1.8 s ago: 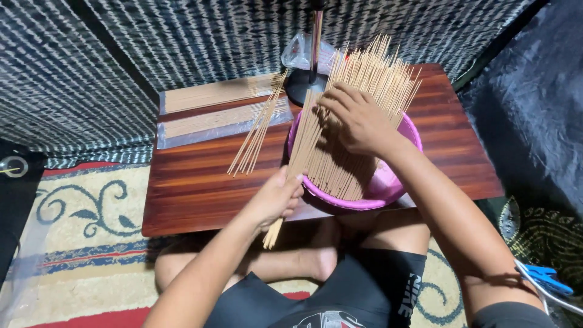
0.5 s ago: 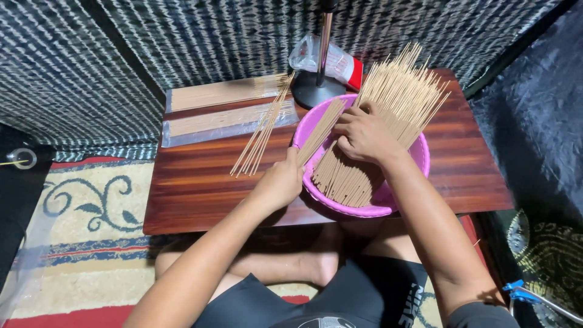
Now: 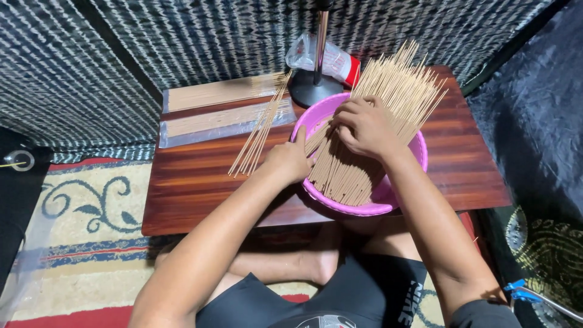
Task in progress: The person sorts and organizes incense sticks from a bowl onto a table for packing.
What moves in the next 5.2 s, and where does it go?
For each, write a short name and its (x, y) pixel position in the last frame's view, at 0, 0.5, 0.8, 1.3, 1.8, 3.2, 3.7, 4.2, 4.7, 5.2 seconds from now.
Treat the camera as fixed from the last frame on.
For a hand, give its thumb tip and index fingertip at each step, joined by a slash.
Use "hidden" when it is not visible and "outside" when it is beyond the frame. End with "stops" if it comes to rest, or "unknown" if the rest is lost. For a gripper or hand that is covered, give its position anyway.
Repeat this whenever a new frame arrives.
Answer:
small bundle of incense sticks: (301, 153) (296, 157) (307, 149) (324, 137) (338, 127) stops
thick bundle of incense sticks: hidden hidden hidden hidden hidden (475, 115) (477, 119) (483, 115) (539, 89) (565, 88)
large pile of incense sticks: (372, 128) (370, 127) (370, 127) (370, 127) (377, 125) (448, 99) (449, 95) (444, 96) (444, 100) (442, 101)
pink plastic bowl: (359, 154) (359, 154) (361, 153) (351, 149) (355, 149) (417, 126) stops
left hand: (314, 156)/(301, 129) (296, 137)/(291, 124) (328, 148)/(317, 134) (336, 107)/(323, 107) (360, 116)/(345, 103) (445, 112)/(441, 102) (440, 132)/(445, 121) (424, 137)/(437, 126) (413, 140)/(423, 130) (411, 145)/(431, 129)
right hand: (342, 128)/(338, 125) (421, 141)/(419, 116) (408, 156)/(421, 133) (397, 143)/(401, 125) (393, 141)/(399, 126) (461, 114)/(468, 112) (468, 112)/(473, 110) (475, 108)/(476, 110) (536, 80)/(532, 79) (573, 79)/(563, 73)

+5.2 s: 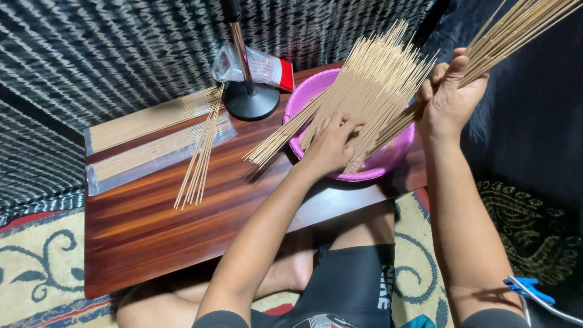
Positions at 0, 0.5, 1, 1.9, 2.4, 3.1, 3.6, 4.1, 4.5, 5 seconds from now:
thick bundle of incense sticks: (465, 71) (471, 72) (381, 96) (286, 151) (279, 157) (278, 154) (273, 159) (262, 162) (267, 159) (267, 161)
large pile of incense sticks: (363, 98) (367, 99) (343, 115) stops
left hand: (348, 144)/(363, 124) (345, 143)/(346, 139) (346, 202)/(327, 140) (288, 198)/(278, 190) (285, 206)/(277, 179) (285, 201)/(278, 208) (276, 191)/(273, 180) (252, 209)/(241, 170) (258, 198)/(251, 193) (254, 198)/(248, 200)
right hand: (468, 62)/(461, 56) (470, 66)/(459, 60) (361, 107)/(359, 95) (246, 170)/(259, 166) (241, 176)/(248, 158) (253, 177)/(250, 171) (239, 179)/(238, 167) (243, 175)/(237, 180) (249, 171)/(239, 173) (253, 172)/(242, 166)

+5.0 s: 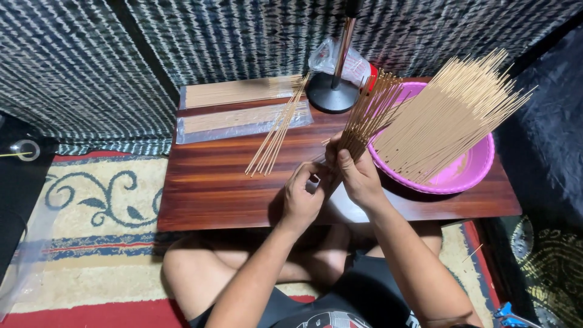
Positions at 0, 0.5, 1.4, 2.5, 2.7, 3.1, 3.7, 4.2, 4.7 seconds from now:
thick bundle of incense sticks: (353, 143) (351, 146) (349, 147) (374, 141) (380, 136) (375, 138) (372, 138) (372, 140) (377, 137)
single incense stick: hidden hidden hidden (316, 280) (316, 280) (302, 278) (319, 225) (267, 127) (270, 99)
left hand: (329, 175)/(324, 175) (330, 178)/(329, 177) (331, 143)/(332, 138) (297, 224)/(315, 232) (312, 258)/(317, 259) (305, 261)/(304, 260) (310, 230)/(318, 217) (277, 108)/(277, 101) (275, 83)/(278, 70)
right hand: (341, 149)/(330, 143) (336, 154)/(324, 142) (335, 158)/(323, 148) (355, 140)/(351, 133) (362, 137)/(359, 129) (358, 141)/(353, 133) (356, 141)/(350, 133) (355, 144)/(349, 135) (360, 143)/(353, 133)

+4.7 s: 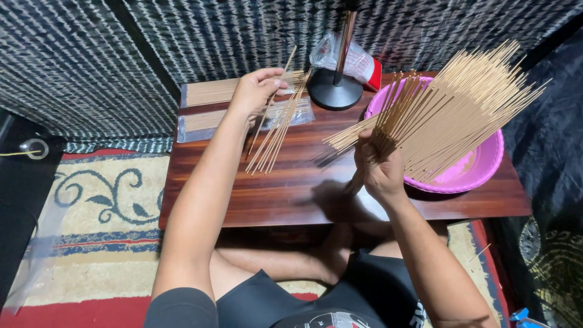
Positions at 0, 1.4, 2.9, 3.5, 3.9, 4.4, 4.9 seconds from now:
thick bundle of incense sticks: (383, 141) (383, 138) (351, 135) (343, 137) stops
thin fan of loose incense sticks: (280, 126) (280, 127) (273, 136) stops
left hand: (277, 83)/(280, 70) (287, 136)/(290, 127) (347, 190)/(339, 199) (344, 180)/(338, 179) (349, 169)/(338, 170) (342, 172)/(334, 174) (341, 180)/(330, 182)
right hand: (364, 147)/(357, 136) (369, 141)/(361, 131) (318, 141)/(328, 137) (316, 147)/(323, 127) (334, 152)/(323, 135) (323, 153)/(318, 140) (325, 151)/(319, 146)

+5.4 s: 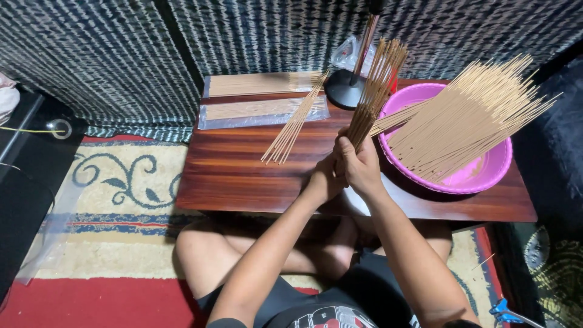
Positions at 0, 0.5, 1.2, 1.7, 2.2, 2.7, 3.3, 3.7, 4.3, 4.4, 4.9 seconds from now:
thick bundle of incense sticks: (362, 123) (361, 130) (361, 130) (368, 119) (352, 135) (356, 131) (355, 129) (350, 128) (351, 135) (349, 136) (342, 143)
left hand: (352, 175)/(346, 168) (346, 176)/(343, 180) (350, 174)/(338, 169) (343, 179)/(336, 162) (351, 172)/(337, 167) (348, 170)/(342, 166) (346, 168)/(340, 158) (348, 169)/(342, 165) (346, 190)/(336, 193) (344, 186)/(337, 195) (333, 193)/(325, 187)
right hand: (341, 138)/(340, 132) (353, 133)/(349, 123) (331, 134)/(337, 131) (350, 115)/(353, 130) (322, 144)/(330, 149) (327, 131)/(336, 135) (327, 135)/(334, 140) (328, 139)/(329, 135) (339, 157)/(338, 137) (336, 156)/(336, 139) (328, 158)/(332, 150)

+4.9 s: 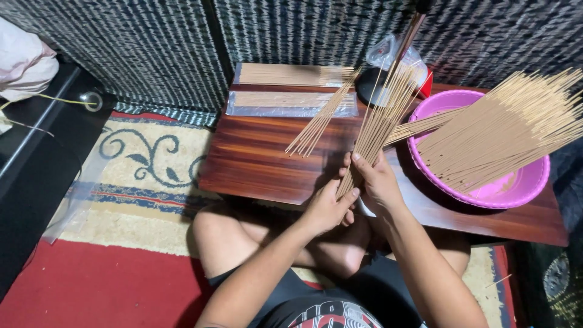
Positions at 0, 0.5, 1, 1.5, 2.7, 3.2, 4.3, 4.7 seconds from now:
thick bundle of incense sticks: (371, 141) (359, 135) (365, 131) (368, 132) (393, 139) (390, 133) (386, 133) (384, 136)
left hand: (356, 191)/(347, 184) (343, 185)/(340, 188) (347, 176)/(348, 186) (349, 176)/(348, 180) (374, 178)/(370, 193) (373, 175)/(370, 188) (367, 176)/(366, 188) (366, 176)/(363, 191)
right hand: (356, 155)/(361, 148) (344, 154)/(343, 137) (351, 157)/(348, 142) (350, 152)/(351, 146) (376, 156)/(373, 154) (375, 154)/(376, 150) (376, 156)/(372, 151) (375, 150)/(373, 149)

